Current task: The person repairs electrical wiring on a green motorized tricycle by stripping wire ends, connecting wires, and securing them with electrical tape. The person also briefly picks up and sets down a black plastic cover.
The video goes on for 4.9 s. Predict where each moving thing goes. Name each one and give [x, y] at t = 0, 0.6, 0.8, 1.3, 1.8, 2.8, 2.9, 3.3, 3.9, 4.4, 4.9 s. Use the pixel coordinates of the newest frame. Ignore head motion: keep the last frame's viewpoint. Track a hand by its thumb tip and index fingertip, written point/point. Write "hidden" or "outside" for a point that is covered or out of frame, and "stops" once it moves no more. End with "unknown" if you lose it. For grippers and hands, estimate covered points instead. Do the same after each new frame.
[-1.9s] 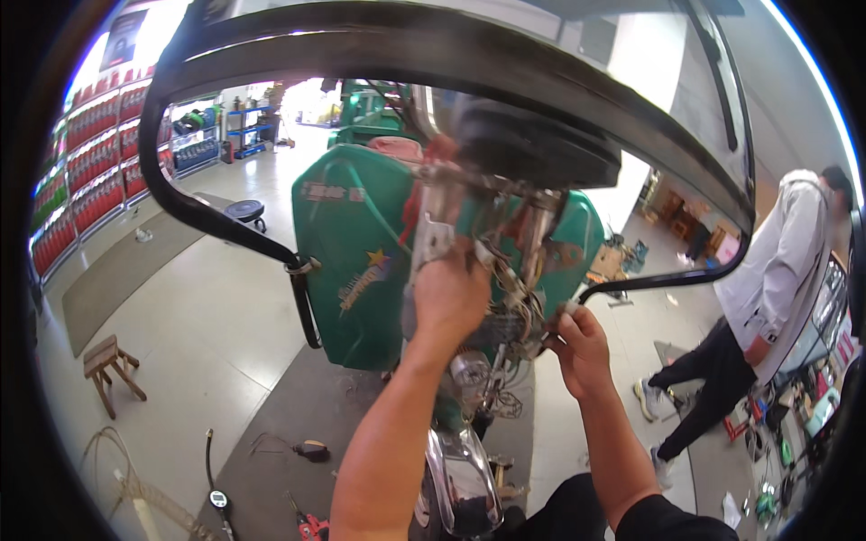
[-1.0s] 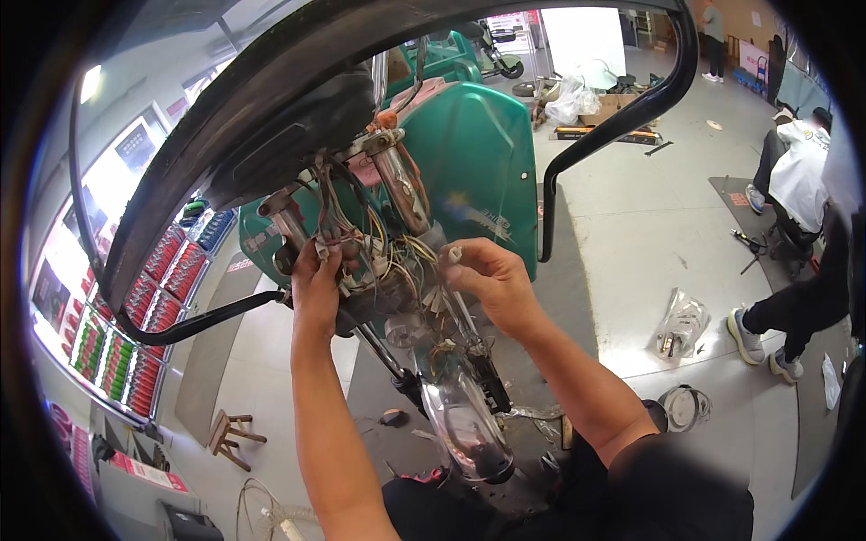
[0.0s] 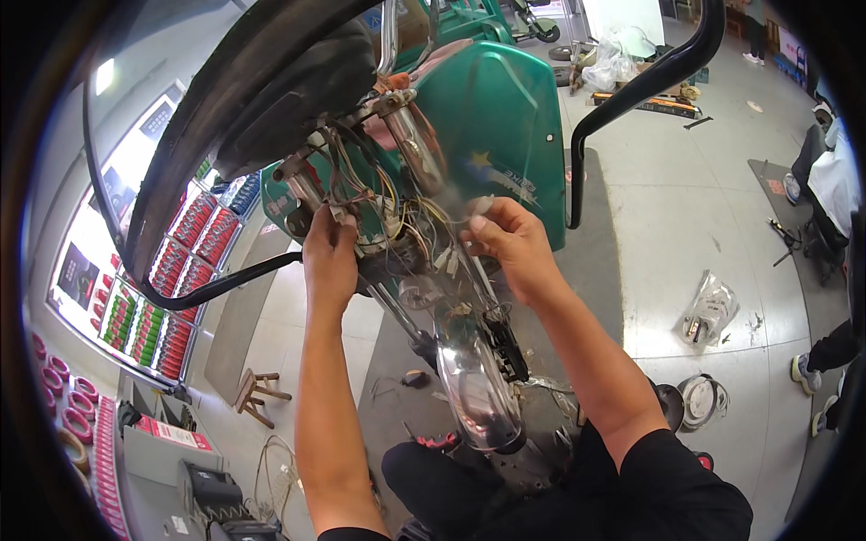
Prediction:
wiring bundle with white connectors: [399, 223] [411, 225] [417, 224] [405, 218] [407, 226] stops
left hand: [348, 219]/[343, 203] [460, 289]/[436, 261] [460, 280]/[436, 256] [428, 259]/[414, 250] [404, 263]/[411, 262] [360, 244]/[359, 233] [349, 244]/[349, 231] [355, 243]/[347, 228] [360, 240]/[336, 228] [352, 238]/[343, 225] [343, 239]/[343, 229]
right hand: [474, 219]/[471, 211] [472, 216]/[464, 223] [473, 216]/[462, 225] [452, 226]/[447, 221] [461, 246]/[459, 230] [447, 248]/[443, 222] [449, 241]/[446, 215] [452, 235]/[448, 208] stops

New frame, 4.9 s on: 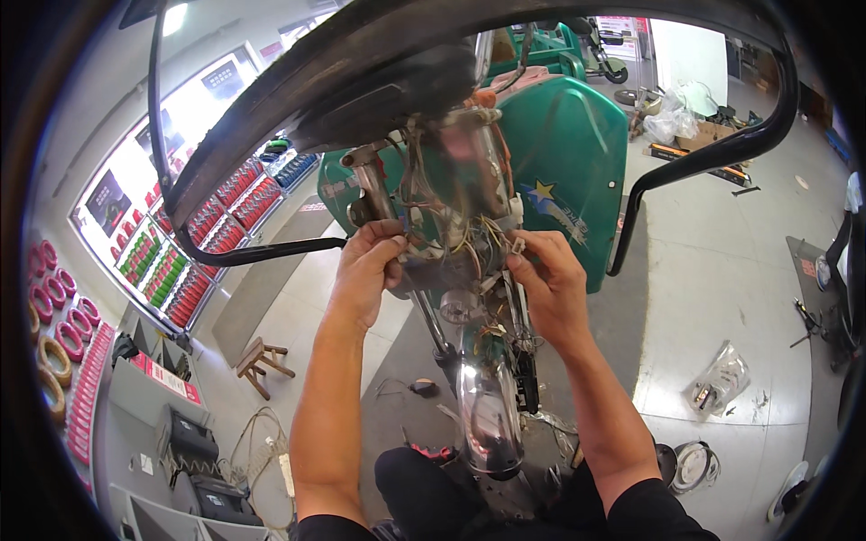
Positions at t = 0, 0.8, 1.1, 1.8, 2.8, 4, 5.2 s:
wiring bundle with white connectors: [460, 241] [462, 237] [459, 231] [463, 231] [482, 236] [446, 229] [446, 229]
short wire harness with white plug: [495, 331] [495, 331] [495, 331] [495, 331] [495, 331] [491, 339] [439, 329]
left hand: [399, 239]/[400, 229] [396, 247]/[390, 225] [378, 248]/[383, 219] [411, 238]/[407, 223] [456, 229]/[441, 225] [484, 360]/[476, 348] [440, 339]/[425, 311]
right hand: [511, 259]/[512, 235] [526, 246]/[522, 227] [526, 246]/[526, 227] [527, 246]/[524, 229] [523, 253]/[521, 233] [523, 358]/[518, 341] [448, 349]/[442, 310]

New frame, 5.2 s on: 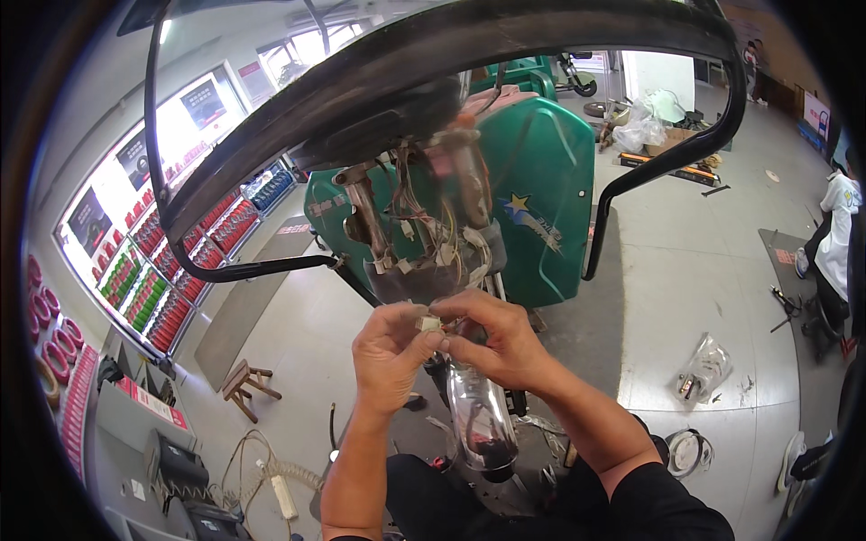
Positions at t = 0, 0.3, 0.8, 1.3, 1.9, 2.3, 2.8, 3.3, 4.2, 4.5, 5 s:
wiring bundle with white connectors: [436, 235] [436, 235] [448, 242] [454, 238] [451, 243] [466, 242] [452, 222] [464, 204] [431, 243] stops
short wire harness with white plug: [436, 326] [464, 292] [485, 275] [487, 280] [480, 280] [485, 280] [483, 284] [511, 264] [525, 274] [522, 276] [507, 281]
left hand: [436, 337]/[421, 312] [429, 287]/[421, 271] [433, 247]/[422, 235] [453, 256]/[442, 224] [445, 247]/[435, 242] [453, 240]/[446, 243] [414, 205]/[459, 213] [423, 187]/[464, 193] [399, 237]/[397, 231] [417, 236]/[409, 232] [420, 213]/[425, 223]
right hand: [444, 345]/[437, 310] [466, 310]/[471, 285] [491, 288]/[491, 266] [488, 295]/[486, 270] [487, 294]/[487, 270] [484, 299]/[485, 274] [483, 300]/[482, 276] [510, 275]/[505, 263] [531, 260]/[528, 245] [535, 260]/[530, 245] [513, 274]/[511, 254]

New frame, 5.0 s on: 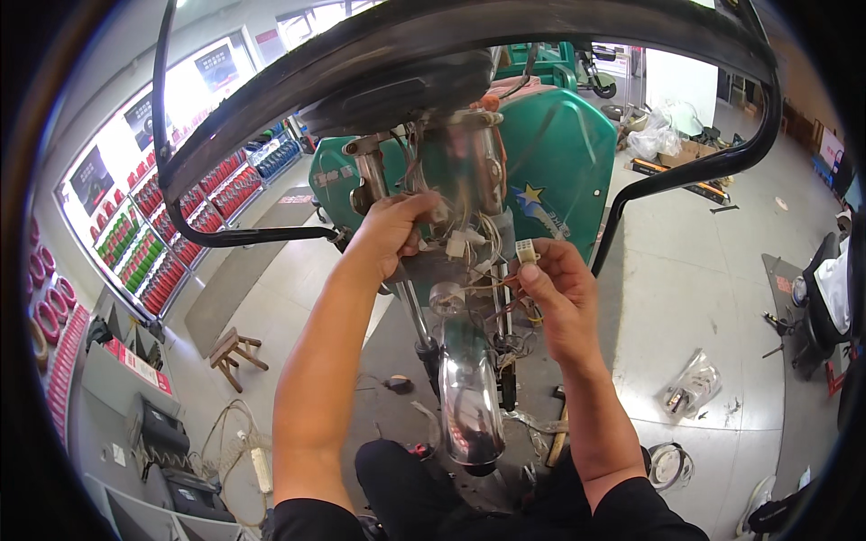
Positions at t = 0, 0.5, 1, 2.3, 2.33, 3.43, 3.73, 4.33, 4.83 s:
wiring bundle with white connectors: [447, 223] [444, 217] [446, 217] [448, 216] [449, 216] [439, 212] [434, 207] stops
short wire harness with white plug: [520, 273] [499, 272] [495, 265] [498, 267] [500, 266] [413, 269] [423, 247] [441, 227] [439, 223]
left hand: [433, 193]/[437, 204] [414, 184]/[421, 195] [410, 186]/[420, 188] [414, 190]/[425, 199] [413, 192]/[423, 200] [417, 194]/[430, 201] stops
right hand: [526, 267]/[526, 245] [509, 274]/[507, 255] [506, 269]/[503, 251] [509, 274]/[505, 253] [511, 273]/[507, 252] [411, 285]/[421, 268] [421, 258]/[432, 246] [442, 239]/[455, 231] [441, 237]/[453, 231]

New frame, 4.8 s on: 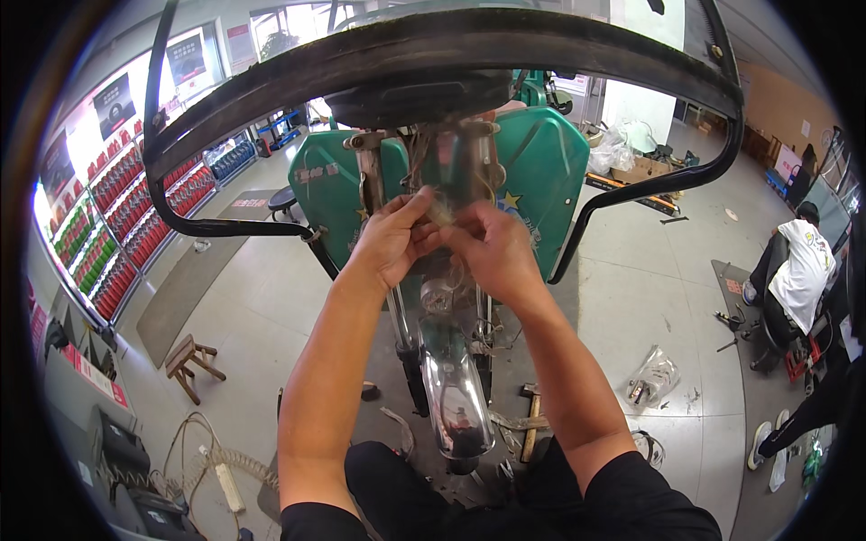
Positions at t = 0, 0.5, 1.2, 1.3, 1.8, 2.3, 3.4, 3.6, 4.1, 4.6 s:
wiring bundle with white connectors: [438, 203] [441, 204] [435, 203] [438, 199] [443, 203] [435, 204] [431, 196] [421, 195] [431, 201] [433, 201]
left hand: [423, 189]/[425, 200] [429, 194]/[428, 202] [427, 199]/[428, 206] [427, 199]/[430, 205] [426, 197]/[434, 202] [405, 202]/[415, 201] [403, 204]/[413, 199] [406, 206]/[417, 199] [419, 201]/[427, 202] [423, 203]/[432, 203]
right hand: [446, 232]/[454, 227] [446, 233]/[455, 227] [445, 236]/[455, 230] [445, 236]/[453, 230] [453, 229]/[457, 224] [431, 243]/[448, 236] [441, 229]/[454, 230] [448, 230]/[453, 227] stops

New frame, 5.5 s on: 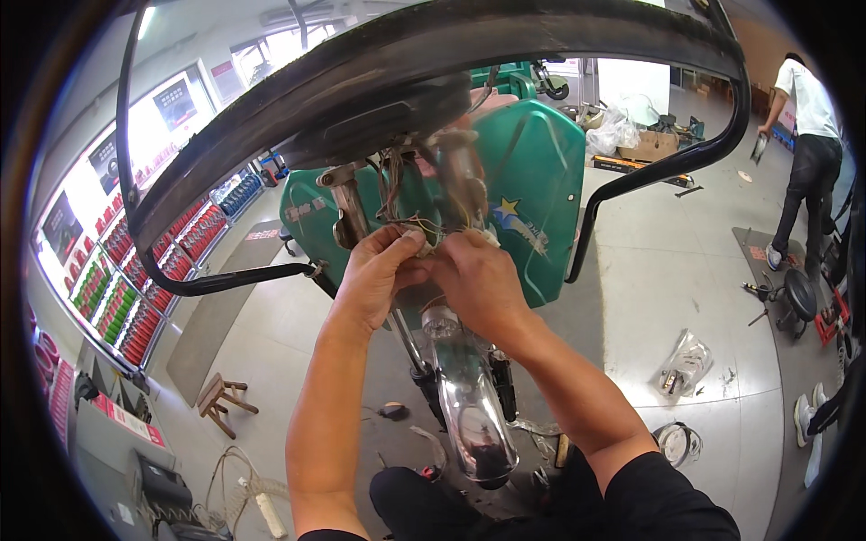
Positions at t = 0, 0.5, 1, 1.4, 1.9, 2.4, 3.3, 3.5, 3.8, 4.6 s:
wiring bundle with white connectors: [422, 227] [417, 229] [415, 225] [408, 224] [406, 232] [422, 246] [457, 236] stops
short wire harness with white plug: [430, 250] [426, 252] [427, 248] [427, 246] [438, 266] [437, 286] [449, 285] [441, 283] [444, 285] [445, 251]
left hand: [416, 233]/[417, 234] [414, 240]/[416, 235] [415, 235]/[418, 238] [416, 237]/[419, 236] [394, 224]/[403, 226] [402, 239]/[400, 238] [414, 293]/[424, 294] [389, 305]/[401, 303] [405, 319]/[409, 305] [425, 255]/[428, 239]
right hand: [435, 260]/[448, 259] [436, 268]/[447, 259] [429, 265]/[448, 258] [437, 261]/[444, 252] [469, 291]/[473, 260] [511, 307]/[514, 302] [504, 311]/[508, 295] [514, 303]/[519, 289] [511, 304]/[517, 288] [486, 284]/[489, 275]

